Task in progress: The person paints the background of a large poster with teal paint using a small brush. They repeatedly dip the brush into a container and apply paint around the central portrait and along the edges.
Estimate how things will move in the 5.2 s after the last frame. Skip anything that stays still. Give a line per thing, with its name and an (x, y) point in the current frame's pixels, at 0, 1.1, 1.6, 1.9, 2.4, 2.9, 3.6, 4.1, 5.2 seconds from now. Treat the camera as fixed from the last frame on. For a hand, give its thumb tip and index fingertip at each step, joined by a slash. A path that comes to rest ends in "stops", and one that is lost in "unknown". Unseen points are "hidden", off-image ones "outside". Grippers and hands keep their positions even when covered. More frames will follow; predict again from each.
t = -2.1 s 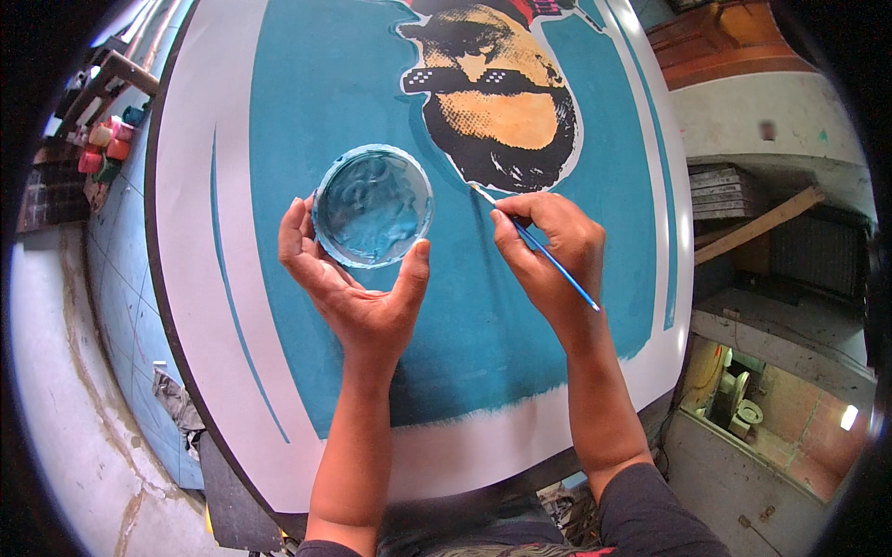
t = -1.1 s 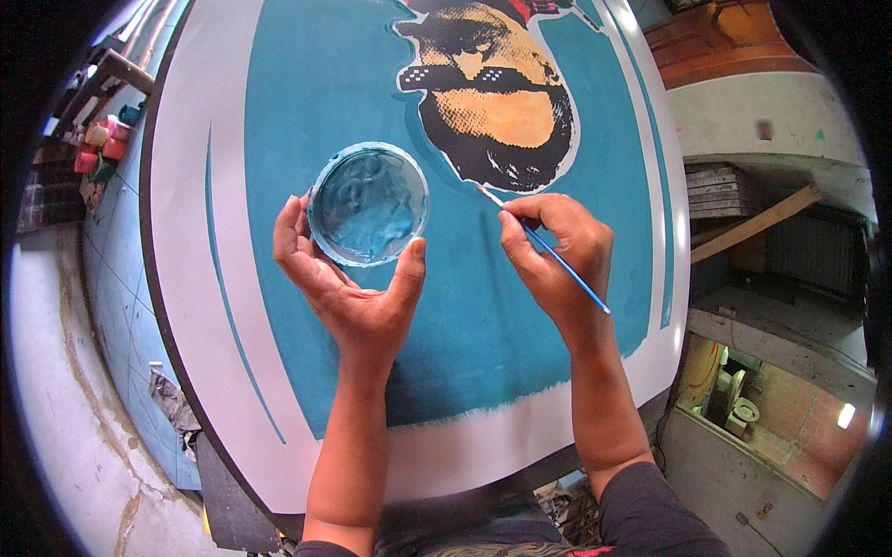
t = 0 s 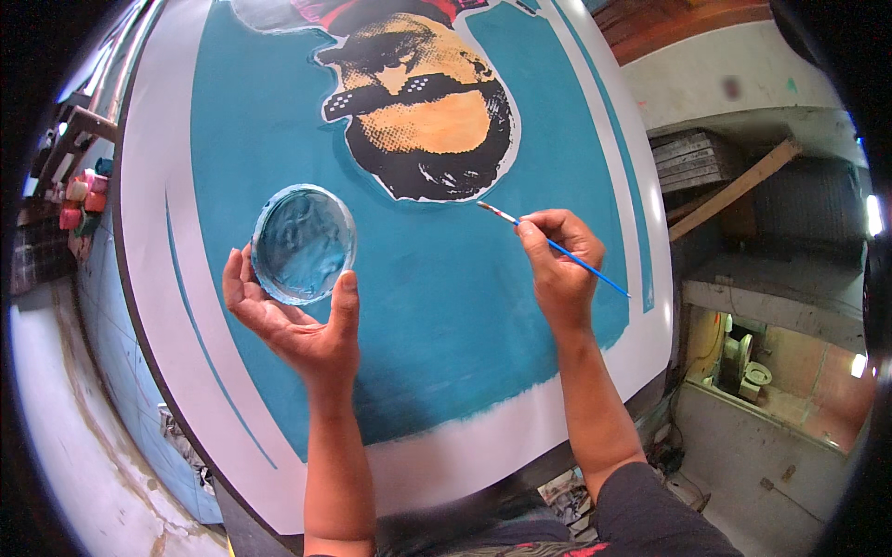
round tub of teal paint: (304, 244) (301, 248) (301, 250) (301, 249) (302, 249) (339, 242) (352, 242) (344, 239) (334, 240)
small blue-handled paintbrush: (552, 245) (558, 228) (569, 220) (572, 216) (581, 202) (488, 275) (439, 268) (603, 189) (582, 176)
left hand: (346, 272)/(229, 254) (342, 277)/(225, 259) (341, 279)/(225, 260) (342, 276)/(228, 259) (344, 277)/(228, 260) (388, 278)/(275, 234) (398, 276)/(293, 226) (386, 278)/(275, 232) (373, 277)/(261, 234)
right hand: (525, 224)/(524, 226) (528, 209)/(528, 213) (540, 201)/(539, 203) (543, 195)/(541, 199) (553, 182)/(553, 183) (448, 262)/(446, 254) (400, 244)/(400, 232) (575, 182)/(573, 176) (545, 169)/(543, 170)

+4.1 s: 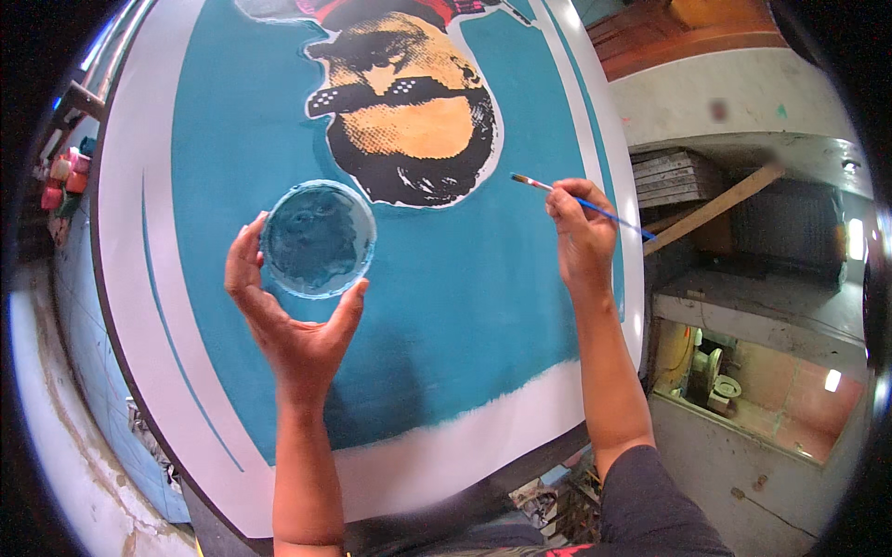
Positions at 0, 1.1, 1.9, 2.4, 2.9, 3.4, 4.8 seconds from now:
small blue-handled paintbrush: (583, 203) (562, 188) (564, 190) (570, 194) (560, 201) (565, 193) (563, 194)
left hand: (359, 281)/(250, 228) (346, 279)/(236, 229) stops
right hand: (555, 194)/(553, 188) (526, 180)/(523, 180) (526, 176)/(525, 178) (535, 177)/(533, 179) (521, 188)/(520, 190) (528, 175)/(528, 176) (526, 177)/(526, 178)

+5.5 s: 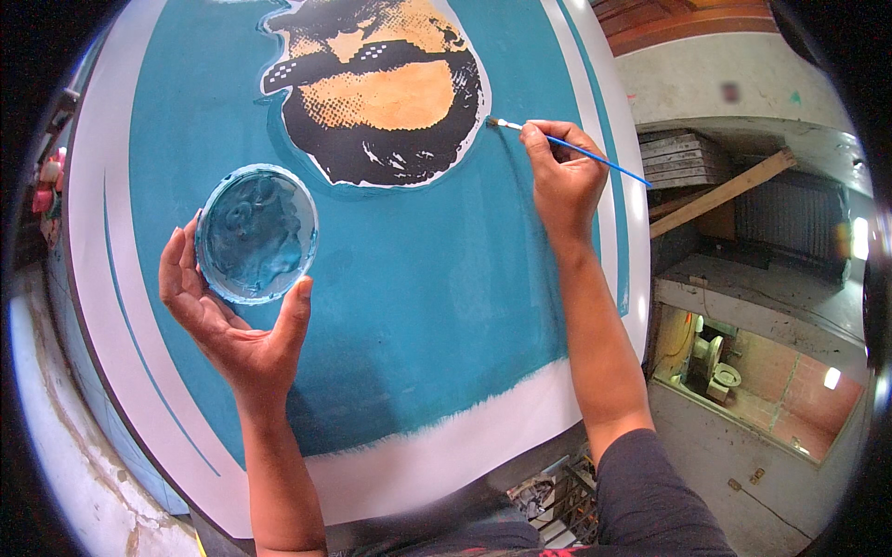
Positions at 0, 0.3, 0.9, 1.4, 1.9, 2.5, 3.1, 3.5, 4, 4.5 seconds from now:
round tub of teal paint: (256, 234) (257, 233) (254, 231) (222, 205) (148, 311) (404, 507) (524, 430) (607, 410) (626, 362) (686, 284)
small blue-handled paintbrush: (569, 145) (572, 139) (624, 126) (615, 462) (658, 413) (656, 418) (707, 327) (735, 255) (740, 221) (726, 119)
left hand: (300, 277)/(174, 233) (302, 275)/(173, 232) (295, 269)/(175, 229) (260, 216)/(182, 204) (174, 354)/(112, 335) (431, 510)/(361, 515) (542, 426)/(490, 453) (621, 402)/(584, 431) (641, 352)/(606, 388) (691, 270)/(680, 317)
right hand: (529, 127)/(528, 128) (531, 120)/(531, 119) (585, 103)/(583, 100) (601, 450)/(602, 448) (645, 407)/(643, 405) (652, 413)/(650, 411) (701, 321)/(699, 322) (727, 252)/(725, 253) (732, 219)/(730, 218) (721, 132)/(718, 133)

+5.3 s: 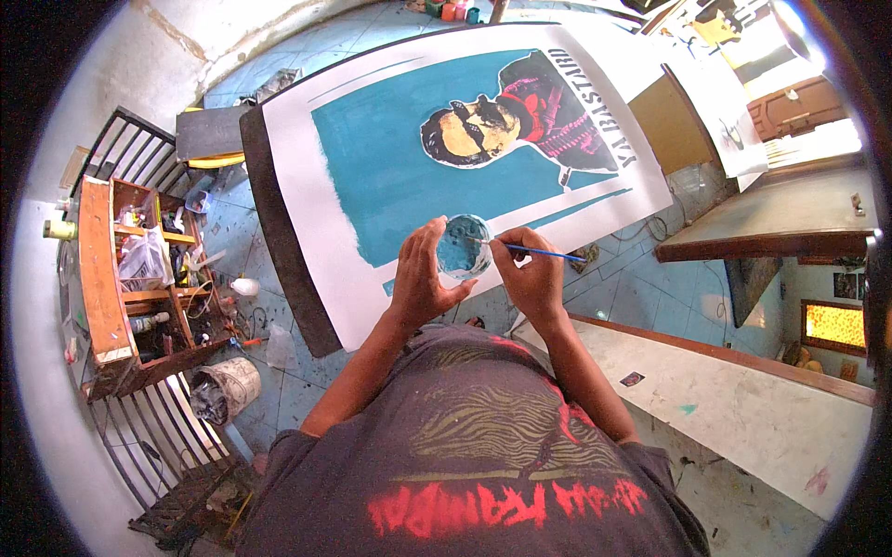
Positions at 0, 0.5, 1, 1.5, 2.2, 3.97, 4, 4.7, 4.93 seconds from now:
round tub of teal paint: (461, 245) (442, 246) (383, 219) (357, 155) (357, 147) stops
small blue-handled paintbrush: (525, 249) (510, 239) (580, 209) (520, 198) (496, 201) (503, 202) (503, 202) (515, 197) (507, 200)
left hand: (469, 281)/(441, 222) (451, 279)/(422, 221) (399, 238)/(354, 207) (370, 163)/(326, 156) (369, 155)/(328, 146) stops
right hand: (495, 244)/(499, 243) (484, 234)/(487, 233) (562, 199)/(561, 200) (499, 189)/(503, 188) (474, 193)/(478, 191) (484, 192)/(486, 190) (484, 192)/(487, 190) (497, 189)/(500, 186) (488, 190)/(490, 187)

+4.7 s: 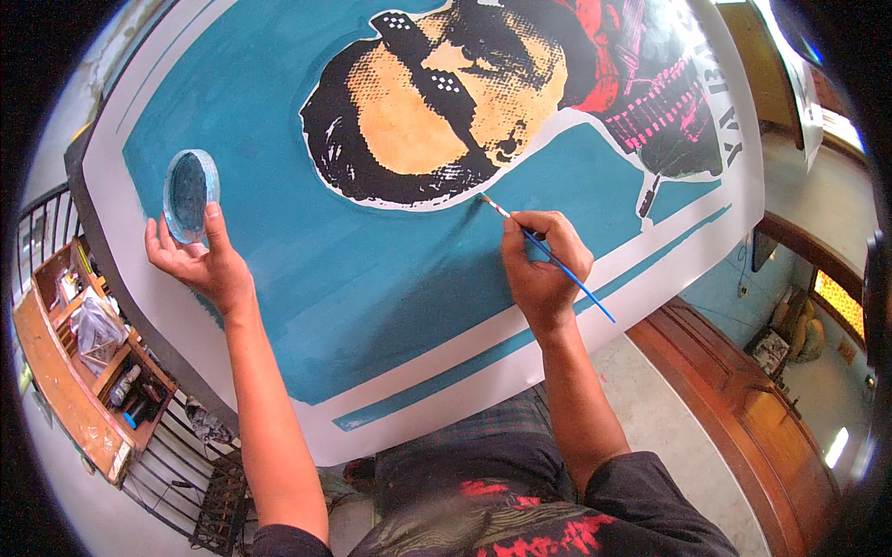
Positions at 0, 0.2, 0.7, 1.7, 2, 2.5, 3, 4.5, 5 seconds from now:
small blue-handled paintbrush: (549, 255) (531, 273) (494, 277) (521, 266) (532, 263) (549, 255) (564, 242) (440, 265) (459, 266)
right hand: (509, 224)/(517, 224) (489, 236)/(495, 237) (450, 242)/(455, 243) (480, 233)/(484, 233) (489, 230)/(496, 229) (508, 220)/(514, 218) (526, 209)/(532, 207) (398, 237)/(402, 234) (416, 234)/(419, 234)

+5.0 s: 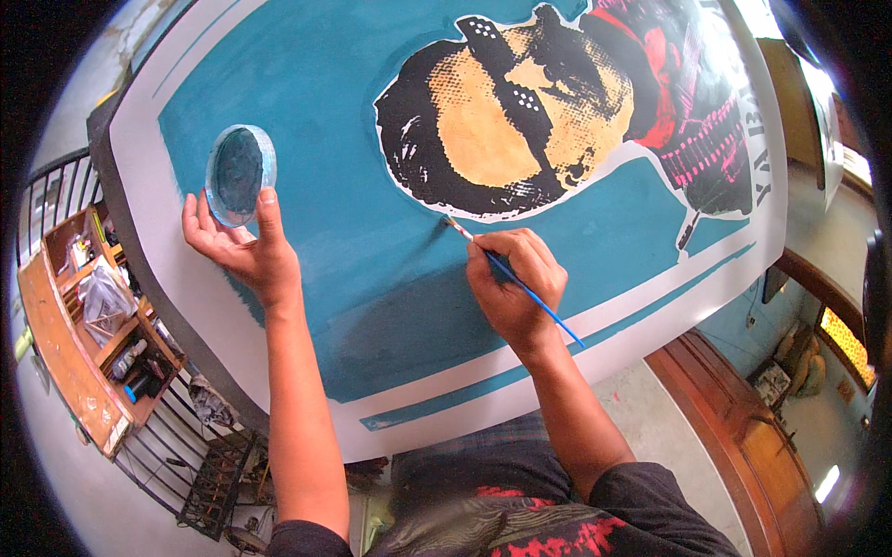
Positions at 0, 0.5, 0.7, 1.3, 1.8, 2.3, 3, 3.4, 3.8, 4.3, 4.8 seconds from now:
round tub of teal paint: (240, 175) (237, 176) (238, 177) (235, 177) (234, 177) (236, 176) (234, 177) (231, 178) (230, 179) (414, 243) (521, 273)
small blue-handled paintbrush: (517, 280) (530, 284) (537, 285) (550, 287) (562, 288) (554, 285) (564, 287) (632, 280) (670, 276) (676, 298) (607, 311)
left hand: (265, 187)/(191, 197) (264, 187)/(189, 198) (264, 186)/(189, 198) (260, 185)/(188, 199) (258, 186)/(187, 199) (258, 186)/(188, 198) (257, 187)/(189, 199) (254, 187)/(185, 200) (246, 189)/(188, 197) (444, 284)/(320, 229) (536, 315)/(484, 246)
right hand: (476, 244)/(482, 245) (490, 250)/(497, 248) (496, 251)/(503, 250) (513, 250)/(520, 251) (524, 255)/(530, 255) (515, 251)/(521, 251) (524, 252)/(530, 252) (598, 241)/(604, 240) (656, 260)/(654, 255) (642, 279)/(646, 281) (553, 285)/(568, 281)

